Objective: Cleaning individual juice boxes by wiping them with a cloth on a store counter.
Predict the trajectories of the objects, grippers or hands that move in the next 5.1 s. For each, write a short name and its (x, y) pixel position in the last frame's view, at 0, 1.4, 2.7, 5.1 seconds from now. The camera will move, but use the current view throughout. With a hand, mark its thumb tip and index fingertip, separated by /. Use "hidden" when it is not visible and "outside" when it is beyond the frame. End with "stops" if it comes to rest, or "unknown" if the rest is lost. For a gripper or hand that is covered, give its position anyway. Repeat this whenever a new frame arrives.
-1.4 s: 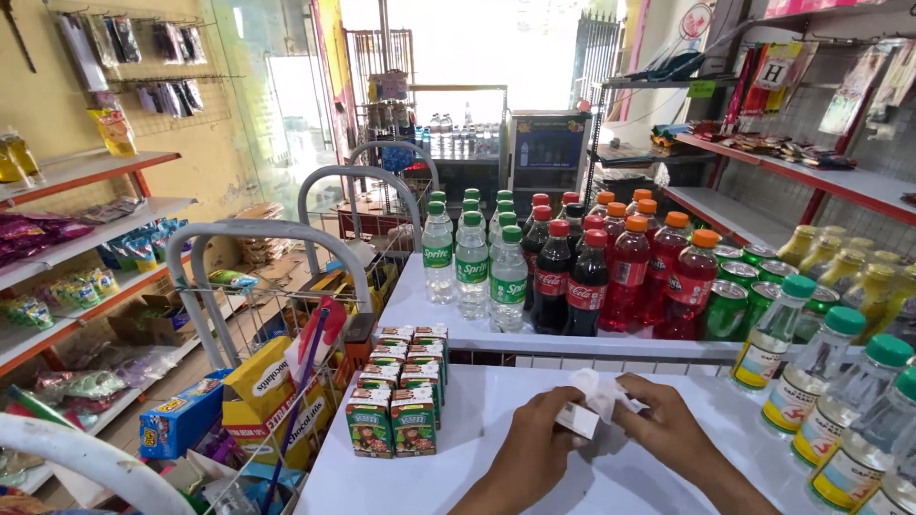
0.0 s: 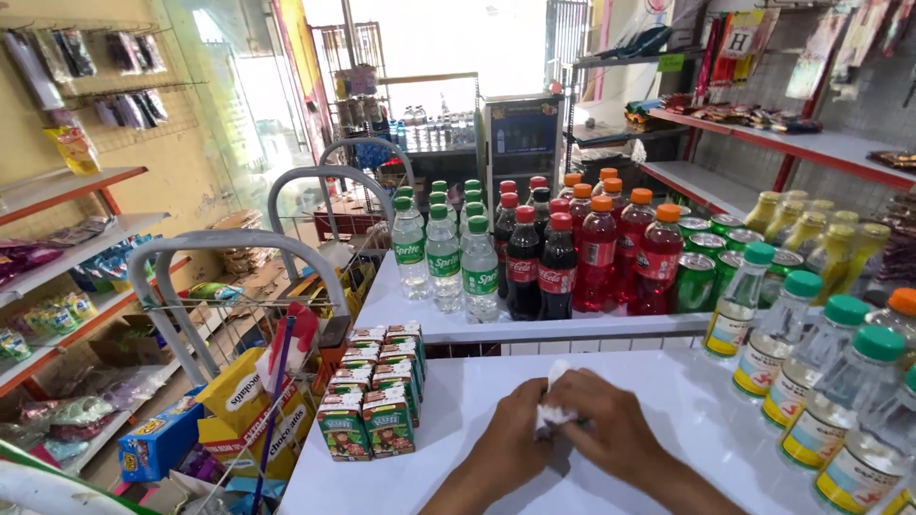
green juice box: (548, 425) (541, 375) (562, 381) (337, 466)
white wiping cloth: (554, 401) (592, 369) (600, 400) outside
left hand: (558, 438)/(562, 397) (534, 392)/(522, 369) (564, 412)/(536, 369) outside
right hand: (565, 416)/(552, 413) (584, 373)/(579, 363) (589, 359)/(578, 354) outside

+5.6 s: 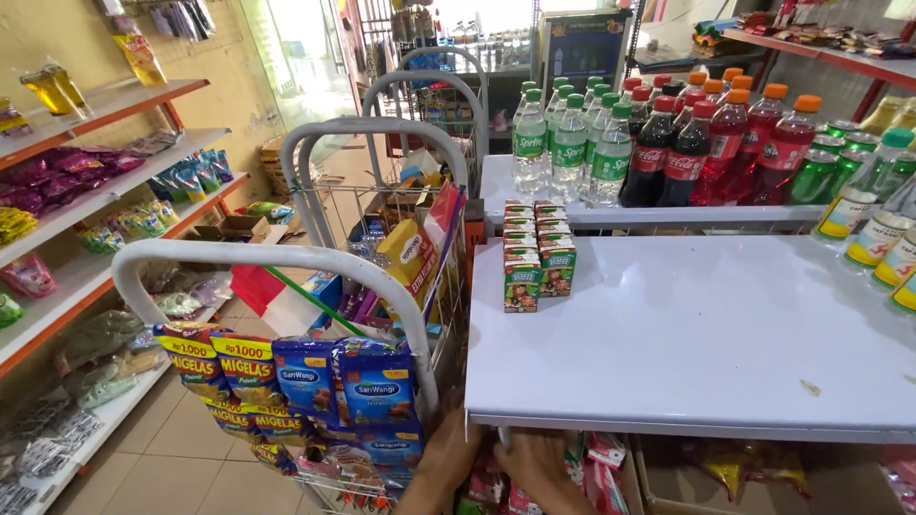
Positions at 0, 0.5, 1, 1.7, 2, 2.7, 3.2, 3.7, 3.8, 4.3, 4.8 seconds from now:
green juice box: hidden hidden (656, 399) (702, 286) (696, 280) (697, 291) (714, 281) (726, 277) (724, 280) (719, 278) (710, 272)
white wiping cloth: (536, 466) (530, 467) (618, 367) (727, 242) (727, 233) (688, 276) (703, 251) (716, 252) (719, 257) (728, 255) (720, 249)
left hand: (482, 408)/(487, 383) (504, 461)/(514, 438) (666, 400)/(653, 370) (710, 310)/(703, 276) (699, 301)/(694, 258) (710, 305)/(703, 268) (726, 296)/(712, 259) (751, 293)/(725, 262) (749, 294)/(721, 264) (739, 299)/(714, 262) (719, 293)/(704, 253)
right hand: (506, 445)/(509, 433) (536, 479)/(539, 455) (686, 420)/(676, 401) (717, 267)/(717, 229) (748, 226)/(716, 218) (702, 272)/(693, 261) (716, 255)/(705, 258) (718, 250)/(720, 257) (718, 254)/(718, 260) (721, 249)/(714, 257) (731, 235)/(712, 246)

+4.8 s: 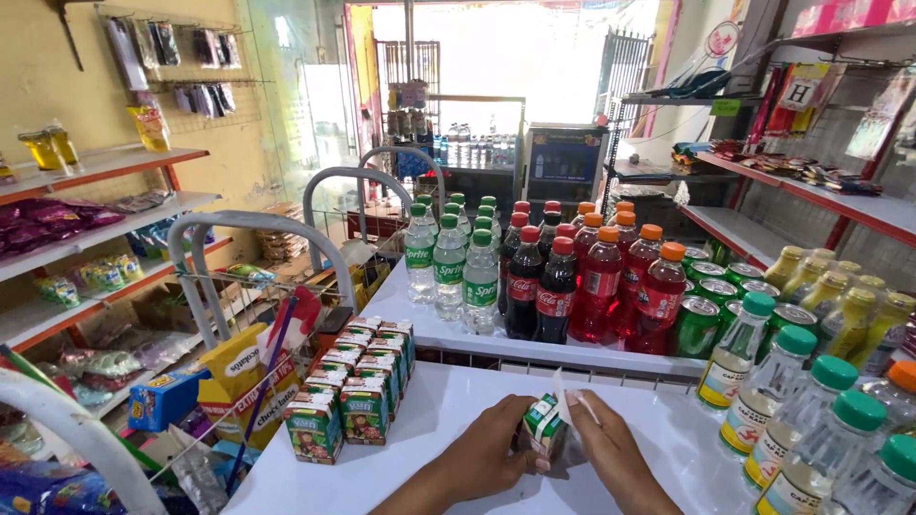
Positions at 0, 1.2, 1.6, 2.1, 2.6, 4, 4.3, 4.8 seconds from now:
green juice box: (544, 431) (546, 429) (543, 429) (534, 426) (534, 435) (543, 435) (547, 408) (543, 415)
white wiping cloth: (568, 401) (573, 433) (597, 397) (551, 401) (532, 404) (541, 403) (529, 422) (536, 433)
left hand: (545, 461)/(545, 404) (543, 461)/(544, 405) (557, 467)/(535, 419) (554, 447)/(536, 405) (549, 440)/(536, 406) (547, 462)/(546, 394) (549, 461)/(551, 396) (551, 468)/(544, 389)
right hand: (571, 388)/(568, 393) (579, 395)/(563, 406) (597, 378)/(613, 372) (553, 409)/(551, 383) (548, 414)/(543, 382) (564, 443)/(549, 405) (550, 451)/(530, 425) (550, 453)/(538, 429)

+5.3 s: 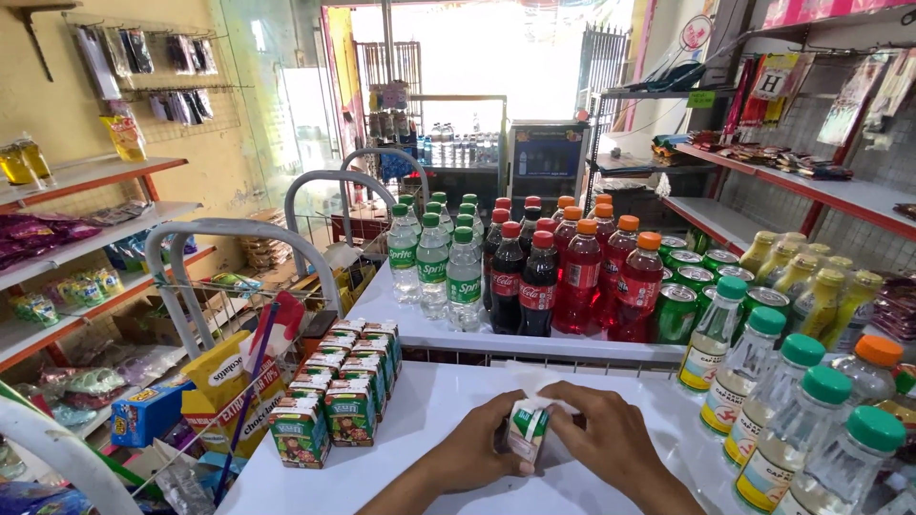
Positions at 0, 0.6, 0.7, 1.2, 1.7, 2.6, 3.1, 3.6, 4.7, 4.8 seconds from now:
green juice box: (525, 432) (523, 435) (527, 427) (524, 439) (518, 447) (526, 451) (520, 416) (518, 421) (525, 417) (531, 423)
white wiping cloth: (537, 386) (522, 406) (554, 383) (525, 409) (515, 420) (514, 415) (541, 391) (536, 393) (570, 419) (550, 384)
left hand: (535, 470)/(536, 408) (529, 467)/(537, 424) (535, 469)/(540, 399) (531, 465)/(538, 431) (530, 469)/(535, 417) (529, 470)/(534, 423) (532, 439)/(520, 401) (513, 416)/(515, 384) (520, 417)/(527, 381) (525, 421)/(531, 385)
right hand: (552, 413)/(536, 401) (544, 421)/(529, 404) (558, 408)/(548, 389) (544, 428)/(529, 414) (541, 429)/(528, 414) (549, 421)/(529, 410) (550, 399)/(543, 408) (544, 407)/(543, 394) (556, 421)/(557, 422) (552, 406)/(550, 398)

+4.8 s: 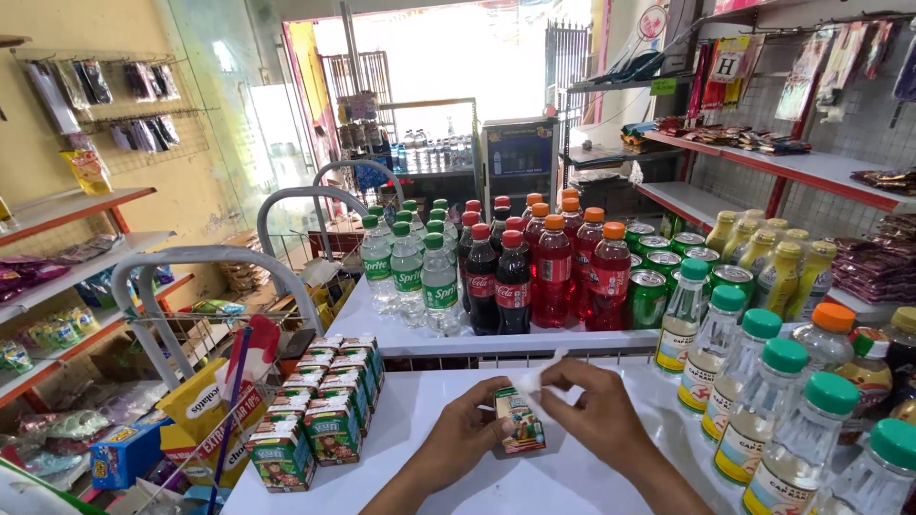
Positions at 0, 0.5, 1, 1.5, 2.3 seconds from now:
green juice box: (518, 421) (517, 432) (501, 400) (499, 396) (511, 424)
white wiping cloth: (532, 381) (510, 397) (528, 400) (506, 411) (522, 404)
left hand: (512, 420)/(515, 383) (523, 435)/(520, 389) (494, 387)/(495, 389) (490, 378)/(502, 392) (514, 417)/(518, 386)
right hand: (537, 402)/(534, 394) (524, 420)/(518, 413) (538, 412)/(532, 411) (521, 429)/(511, 421) (528, 421)/(523, 425)

